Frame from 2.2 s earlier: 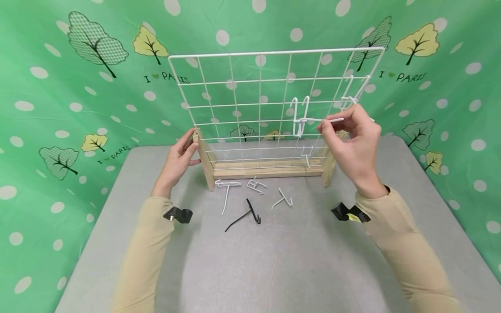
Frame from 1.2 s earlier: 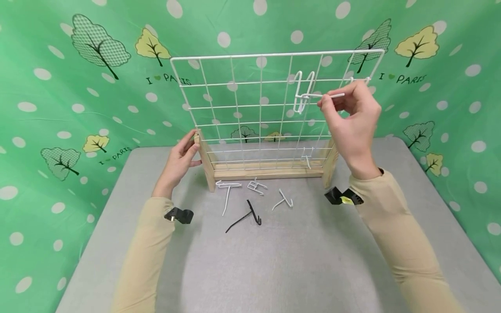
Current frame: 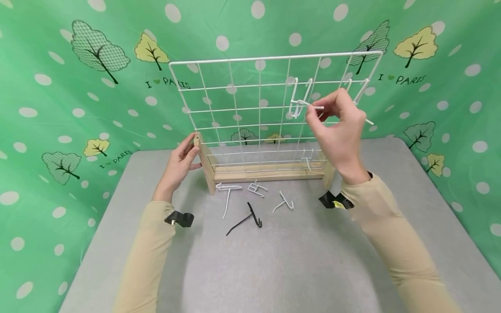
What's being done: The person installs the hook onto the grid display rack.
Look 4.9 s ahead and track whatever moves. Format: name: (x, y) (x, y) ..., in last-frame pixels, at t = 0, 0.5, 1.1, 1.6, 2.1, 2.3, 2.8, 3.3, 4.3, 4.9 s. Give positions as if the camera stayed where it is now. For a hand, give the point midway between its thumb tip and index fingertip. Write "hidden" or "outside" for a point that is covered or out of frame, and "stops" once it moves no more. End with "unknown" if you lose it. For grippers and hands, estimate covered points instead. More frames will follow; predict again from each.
short white wire hook: (284, 202) (284, 202) (284, 202) (284, 202) (284, 202) (284, 202) (284, 202) (278, 202) (280, 203) (286, 215)
right hand: (313, 104) (306, 116) (304, 130) (292, 170) (276, 190) (272, 195) (267, 200) (271, 199) (274, 207) (279, 207)

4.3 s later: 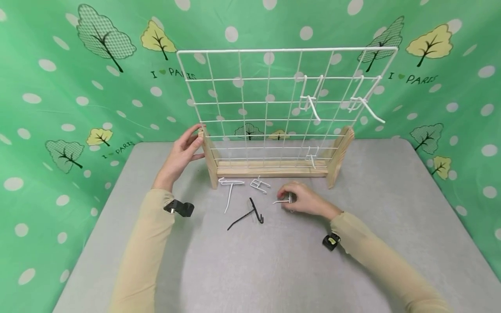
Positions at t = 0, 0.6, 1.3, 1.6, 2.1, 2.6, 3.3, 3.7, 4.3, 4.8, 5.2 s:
short white wire hook: (287, 200) (293, 213) (297, 218) (298, 218) (294, 212) (287, 203) (283, 191) (282, 184) (281, 173) (279, 164) (280, 159)
right hand: (277, 204) (282, 204) (284, 209) (285, 208) (286, 202) (287, 197) (287, 189) (288, 184) (286, 177) (284, 169) (282, 164)

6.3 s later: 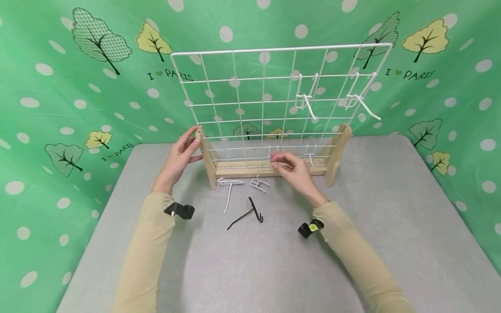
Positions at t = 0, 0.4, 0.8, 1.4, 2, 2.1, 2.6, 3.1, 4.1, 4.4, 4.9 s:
right hand: (271, 164) (269, 166) (268, 165) (268, 170) (268, 179) (268, 179) (265, 186) (257, 193) (239, 205) (237, 210) (235, 219)

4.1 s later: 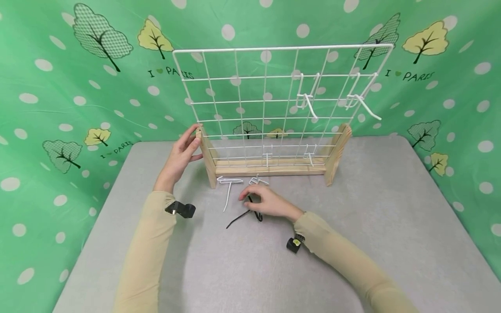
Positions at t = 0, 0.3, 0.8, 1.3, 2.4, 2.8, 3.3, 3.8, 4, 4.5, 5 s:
black wire hook: (251, 210) (251, 210) (247, 211) (247, 211) (251, 209) (250, 207) (249, 208) (241, 202) (245, 198) (248, 186) (249, 173)
right hand: (239, 204) (237, 209) (235, 217) (236, 218) (246, 204) (246, 201) (246, 203) (250, 199) (254, 197) (258, 185) (259, 172)

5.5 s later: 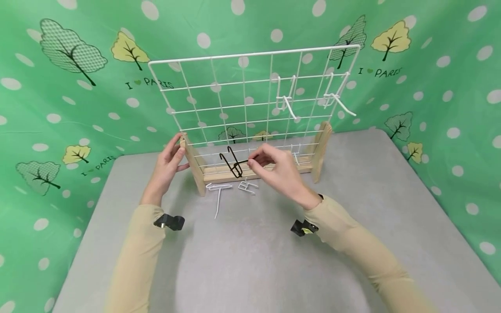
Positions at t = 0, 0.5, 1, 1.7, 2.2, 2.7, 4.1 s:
black wire hook: (234, 163) (236, 155) (234, 146) (237, 137) (237, 128) (235, 120) (229, 102)
right hand: (246, 162) (248, 151) (248, 142) (252, 131) (253, 122) (252, 114) (238, 95)

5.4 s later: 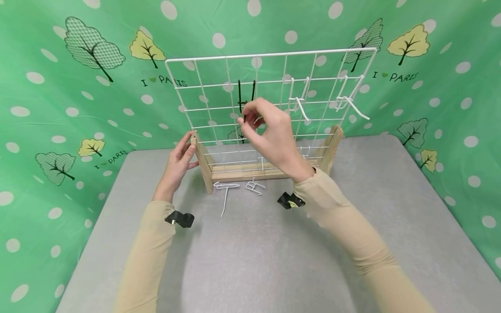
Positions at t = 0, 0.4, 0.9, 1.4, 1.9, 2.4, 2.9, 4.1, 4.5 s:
right hand: (239, 116) (237, 118) (237, 124) (239, 133) (239, 148) (240, 158) (239, 165) (247, 178) (249, 184)

